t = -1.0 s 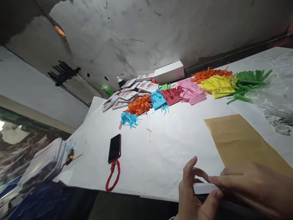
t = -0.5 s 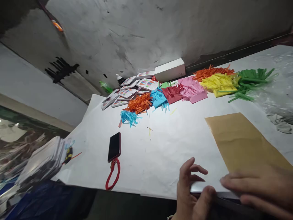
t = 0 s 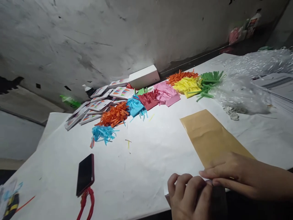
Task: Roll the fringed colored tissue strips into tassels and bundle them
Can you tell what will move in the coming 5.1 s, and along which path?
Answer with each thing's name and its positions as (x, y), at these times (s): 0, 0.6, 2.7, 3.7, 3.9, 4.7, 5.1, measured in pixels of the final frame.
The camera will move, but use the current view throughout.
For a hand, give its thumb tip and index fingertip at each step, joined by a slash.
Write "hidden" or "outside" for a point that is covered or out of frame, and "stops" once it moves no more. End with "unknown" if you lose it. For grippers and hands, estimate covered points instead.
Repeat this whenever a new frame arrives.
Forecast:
flat packet with colorful tassel picture: (201, 197) (208, 197) hidden (194, 143) (194, 143) (194, 147) (193, 149)
glossy tan paper sheet: (213, 139) (213, 139) (214, 149) (220, 135) (222, 134) (224, 135) (223, 138)
right hand: (214, 184)/(202, 185) (219, 189)/(202, 178) (216, 151)/(211, 137) (214, 130)/(209, 128) (217, 128)/(211, 127) (223, 129)/(214, 132) (225, 137)/(215, 141)

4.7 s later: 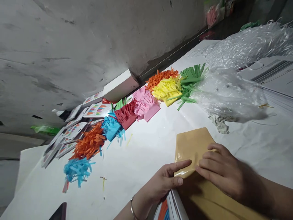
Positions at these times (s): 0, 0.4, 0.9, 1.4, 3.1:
flat packet with colorful tassel picture: (170, 208) (170, 207) (174, 204) (180, 219) outside
glossy tan paper sheet: (211, 180) (211, 181) (186, 166) (175, 171) (175, 171)
left hand: (185, 183)/(190, 162) (185, 183)/(188, 163) (168, 165)/(162, 142) (138, 215)/(147, 219) unknown
right hand: (208, 170)/(197, 172) (213, 183)/(202, 184) (213, 170)/(214, 170) outside unknown

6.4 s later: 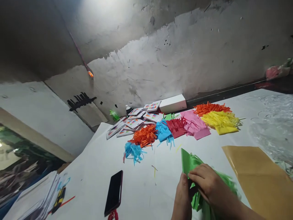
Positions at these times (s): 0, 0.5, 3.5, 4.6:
light green fringed tissue strip: (204, 180) (211, 196) outside hidden
left hand: (184, 173)/(197, 174) (196, 185)/(200, 179) (280, 183)/outside unknown
right hand: (195, 179)/(187, 180) (204, 183)/(198, 188) outside unknown

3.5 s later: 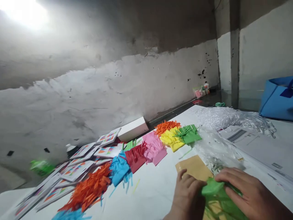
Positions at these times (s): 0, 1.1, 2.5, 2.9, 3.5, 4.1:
light green fringed tissue strip: (217, 197) hidden outside stops

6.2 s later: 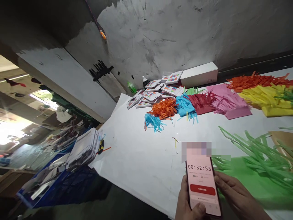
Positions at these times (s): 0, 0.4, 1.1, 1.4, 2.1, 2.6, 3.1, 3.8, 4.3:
glossy tan paper sheet: (282, 144) (282, 144) (282, 144) (282, 144) (282, 144) (282, 144) (282, 144) outside outside
light green fringed tissue strip: (253, 174) (253, 174) (253, 174) (253, 174) (253, 174) (243, 180) (246, 184) (252, 184) (256, 192)
smartphone with red wrist strap: (201, 181) (202, 181) (202, 181) (201, 182) (211, 192) (131, 145) (133, 143) stops
left hand: (201, 208)/(193, 173) outside/(198, 173) outside/(201, 174) outside/(200, 174) (201, 191)/(209, 174) (134, 155)/(131, 151) (142, 151)/(132, 144) (234, 202)/(238, 186) (235, 201)/(244, 205)
right hand: (213, 175)/(201, 172) (212, 175)/(200, 173) (212, 175)/(201, 171) (211, 176)/(200, 172) (224, 179)/(201, 172) (275, 208)/(253, 185) (275, 196)/(251, 183) outside (275, 207)/(255, 200)

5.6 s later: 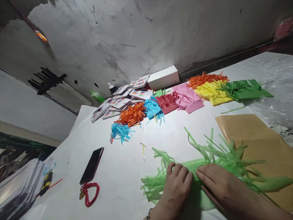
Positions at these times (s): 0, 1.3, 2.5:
left hand: (190, 174)/(193, 178) (190, 177)/(189, 184) (189, 176)/(191, 183)
right hand: (206, 181)/(197, 179) (202, 179)/(204, 186) (206, 173)/(205, 182)

